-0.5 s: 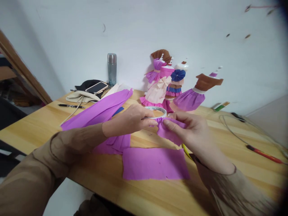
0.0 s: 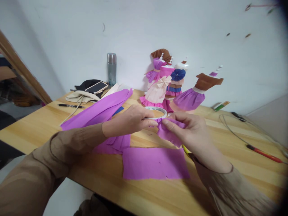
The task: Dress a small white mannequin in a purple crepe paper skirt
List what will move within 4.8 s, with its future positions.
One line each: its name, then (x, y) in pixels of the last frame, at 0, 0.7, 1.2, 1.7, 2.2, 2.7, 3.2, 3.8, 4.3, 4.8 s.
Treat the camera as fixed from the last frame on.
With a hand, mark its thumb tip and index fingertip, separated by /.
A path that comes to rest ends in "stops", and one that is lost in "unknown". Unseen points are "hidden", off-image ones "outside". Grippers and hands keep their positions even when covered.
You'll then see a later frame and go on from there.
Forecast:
gathered purple crepe paper strip: (169, 130) (169, 130) (168, 129) (168, 129) (167, 130) (165, 124) (165, 125) (164, 128) (164, 126) (164, 125)
left hand: (156, 122)/(145, 127) (156, 125)/(146, 129) (156, 125)/(147, 130) (156, 124)/(150, 130) (157, 126)/(145, 130) (156, 122)/(148, 128) (155, 121)/(147, 127) (157, 126)/(147, 130) (155, 122)/(146, 127) (155, 123)/(147, 127)
right hand: (159, 120)/(165, 129) (161, 120)/(166, 128) (162, 121)/(166, 127) (162, 120)/(166, 123) (158, 123)/(170, 126) (162, 118)/(166, 120) (163, 120)/(164, 123) (161, 122)/(171, 126) (162, 119)/(167, 123) (162, 120)/(166, 124)

